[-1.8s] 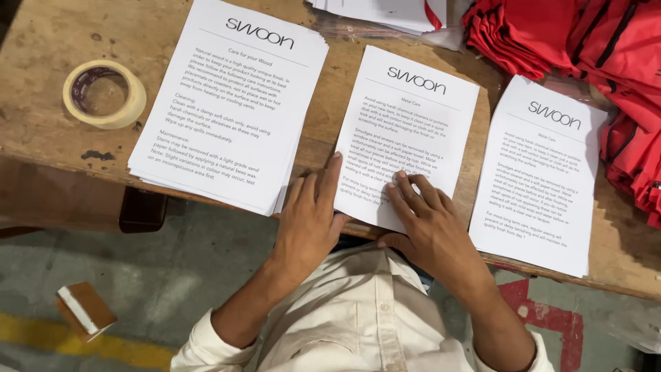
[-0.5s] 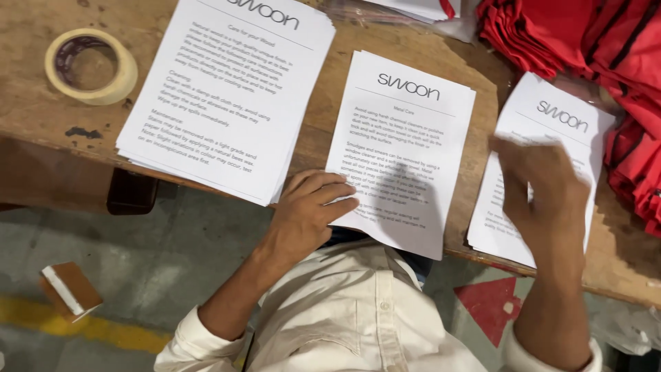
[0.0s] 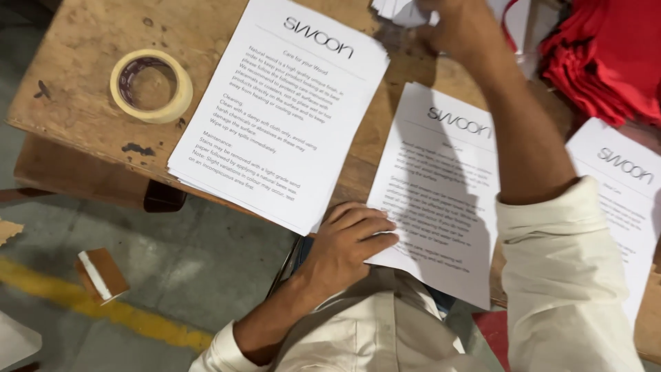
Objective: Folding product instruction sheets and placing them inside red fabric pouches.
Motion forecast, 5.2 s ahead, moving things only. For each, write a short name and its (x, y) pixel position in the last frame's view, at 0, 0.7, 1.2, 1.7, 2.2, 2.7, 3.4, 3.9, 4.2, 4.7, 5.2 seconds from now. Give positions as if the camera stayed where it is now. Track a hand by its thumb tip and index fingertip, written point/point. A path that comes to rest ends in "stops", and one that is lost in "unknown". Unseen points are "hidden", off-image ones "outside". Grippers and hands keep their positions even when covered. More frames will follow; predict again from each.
white Swoon care sheet set: (439, 191) (421, 216) (408, 140) (422, 156) (587, 233) (563, 193) (553, 191) (559, 194) (563, 184) (526, 201) (502, 199)
white Swoon assembly diagram sheet: (413, 10) (452, 103) (496, 204) (627, 264) outside outside (623, 279) (622, 280) (611, 250) (546, 259) (476, 265)
left hand: (366, 244)/(393, 237) (379, 242)/(391, 238) (377, 243)/(400, 239) (455, 257)/(474, 245) (534, 303)/(541, 217) (469, 171)/(468, 148) (459, 156)/(453, 138) (450, 159)/(460, 143) (434, 162)/(452, 144) (425, 160)/(413, 164) (425, 154)/(420, 164)
right hand: (411, 36)/(422, 17) (462, 180)/(447, 167) (422, 274)/(412, 246) (593, 351)/(614, 331) (636, 306)/(648, 301) (612, 216)/(630, 201) (575, 219)/(597, 209) (579, 218)/(610, 200) (555, 210)/(569, 198) (609, 232)/(587, 217) (521, 253)/(535, 224)

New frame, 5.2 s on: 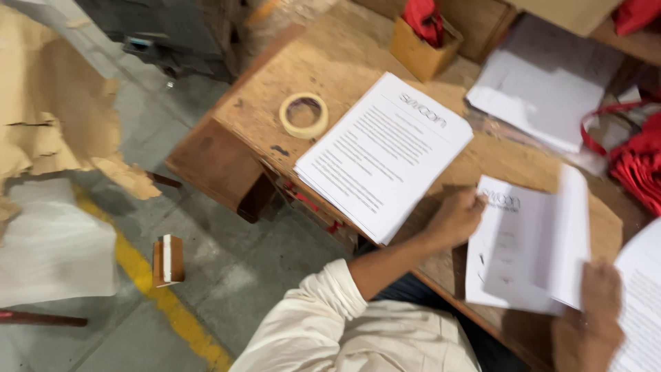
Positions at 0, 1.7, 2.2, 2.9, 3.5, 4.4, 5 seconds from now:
white Swoon care sheet set: (553, 243) (505, 204) (511, 246) (496, 241) (502, 253) (537, 234) (497, 219)
left hand: (486, 196)/(481, 207) (481, 222)/(471, 178) (491, 222)/(484, 181) (486, 195)/(484, 165) (479, 208)/(490, 193) (529, 215)/(564, 182) (488, 280)/(490, 261)

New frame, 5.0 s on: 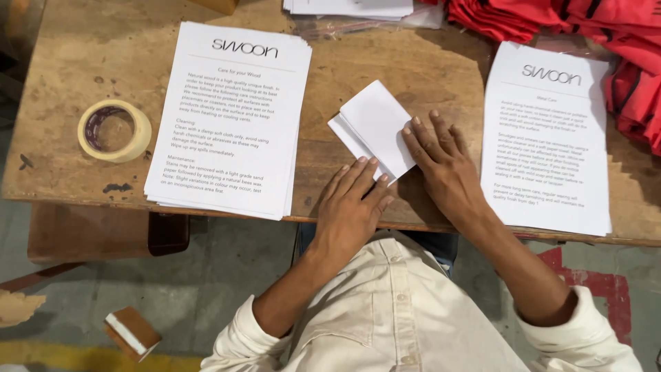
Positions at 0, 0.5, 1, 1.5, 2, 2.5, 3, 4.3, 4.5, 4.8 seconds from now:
white Swoon care sheet set: (374, 132) (371, 135) (371, 135) (374, 128) (381, 134) (379, 131) (391, 141) (365, 89) (341, 84) (374, 78)
red HARDWARE fabric pouch: hidden hidden hidden hidden hidden hidden hidden outside (416, 101) (404, 143)
left hand: (391, 198)/(385, 178) (391, 199)/(377, 180) (391, 200)/(382, 174) (399, 183)/(388, 174) (394, 189)/(431, 144) (392, 184)/(426, 147) (383, 132)/(388, 92) (336, 101)/(334, 104) (316, 100)/(316, 99) (359, 110)/(361, 102)
right hand: (426, 158)/(408, 128) (413, 177)/(389, 147) (409, 177)/(388, 147) (415, 179)/(392, 143) (449, 195)/(436, 164) (441, 183)/(439, 152) (424, 165)/(433, 158) outside (461, 115)/(455, 109) (453, 144)/(443, 126)

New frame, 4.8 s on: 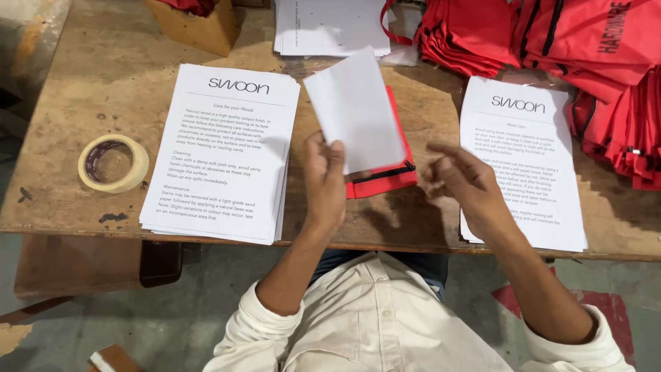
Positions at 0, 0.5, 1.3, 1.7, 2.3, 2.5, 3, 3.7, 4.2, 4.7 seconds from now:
white Swoon care sheet set: (354, 112) (482, 101) (415, 99) (405, 100) (431, 201) (425, 200) (404, 213) (422, 201) (425, 203) (412, 211)
red HARDWARE fabric pouch: (384, 170) (367, 137) (357, 132) (362, 148) (357, 143) (359, 145) (372, 135) (403, 132) (389, 145) (383, 136)
left hand: (341, 140)/(343, 133) (399, 169)/(406, 162) (388, 179)/(387, 170) (347, 194)/(337, 198) (385, 176)/(381, 175) (391, 180)/(386, 177) (406, 160)/(409, 150) (386, 189)/(390, 179) (396, 212)/(392, 175) (397, 186)/(409, 169)
right hand: (429, 171)/(420, 154) (469, 127)/(448, 118) (420, 123)/(402, 137) (412, 124)/(399, 140) (441, 219)/(442, 206) (430, 217)/(427, 205) (409, 226)/(406, 200) (428, 208)/(426, 200) (427, 208)/(430, 203) (419, 240)/(416, 213)

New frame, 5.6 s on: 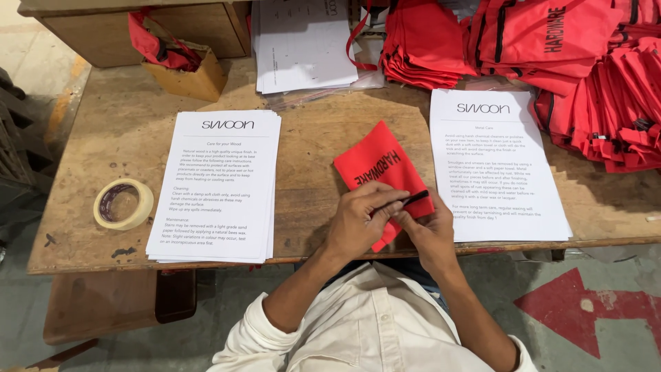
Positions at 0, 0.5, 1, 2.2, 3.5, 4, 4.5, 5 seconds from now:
red HARDWARE fabric pouch: (382, 176) (378, 182) (606, 58) hidden hidden hidden hidden hidden
Swoon Metal Care sheet: (496, 165) (496, 165) (496, 165) (496, 165) (492, 157) (499, 160) (411, 171) (410, 174)
left hand: (398, 202)/(402, 187) (393, 207)/(399, 194) (397, 217)/(400, 208) (390, 216)/(393, 205) (395, 219)/(398, 208) (331, 215)/(324, 193) (265, 271)/(242, 226) (265, 259)/(247, 225)
right hand: (396, 207)/(407, 189) (408, 199)/(399, 191) (629, 88)/(641, 82) (452, 222)/(455, 179) (459, 233)/(456, 210) (511, 209)/(513, 209) (415, 207)/(421, 208) (412, 207)/(418, 211)

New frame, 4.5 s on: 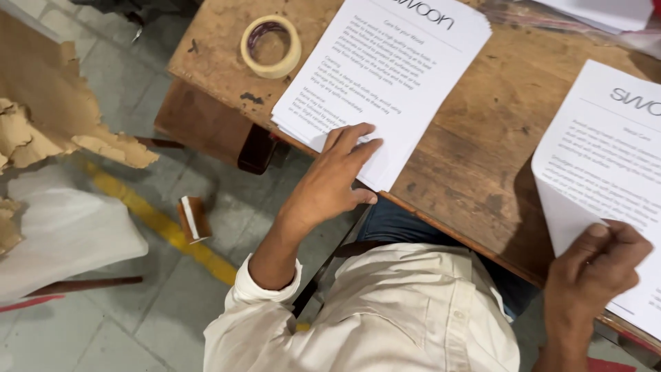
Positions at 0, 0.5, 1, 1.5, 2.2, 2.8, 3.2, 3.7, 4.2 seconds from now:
Swoon Metal Care sheet: (609, 181) (606, 184) (614, 185) (616, 184) (609, 188) outside (562, 127) (568, 154) (562, 159)
Swoon Care for your Wood sheet: (380, 83) (380, 83) (387, 81) (391, 73) (387, 77) (520, 86) (499, 171) (479, 182) (482, 189)
left hand: (375, 200)/(375, 141) (381, 189)/(379, 143) (377, 178)/(380, 144) (369, 142)/(370, 128) (368, 139)/(356, 140) (500, 208)/(519, 192) (524, 270)/(531, 265) (576, 297)/(599, 278) (530, 265)/(546, 253)
right hand: (594, 230)/(601, 235) (590, 227)/(594, 235) (592, 228)/(594, 234) (597, 223)/(597, 231) (578, 223)/(591, 230) outside (532, 198)/(548, 146) (510, 199)/(538, 146) (533, 279)/(563, 199)

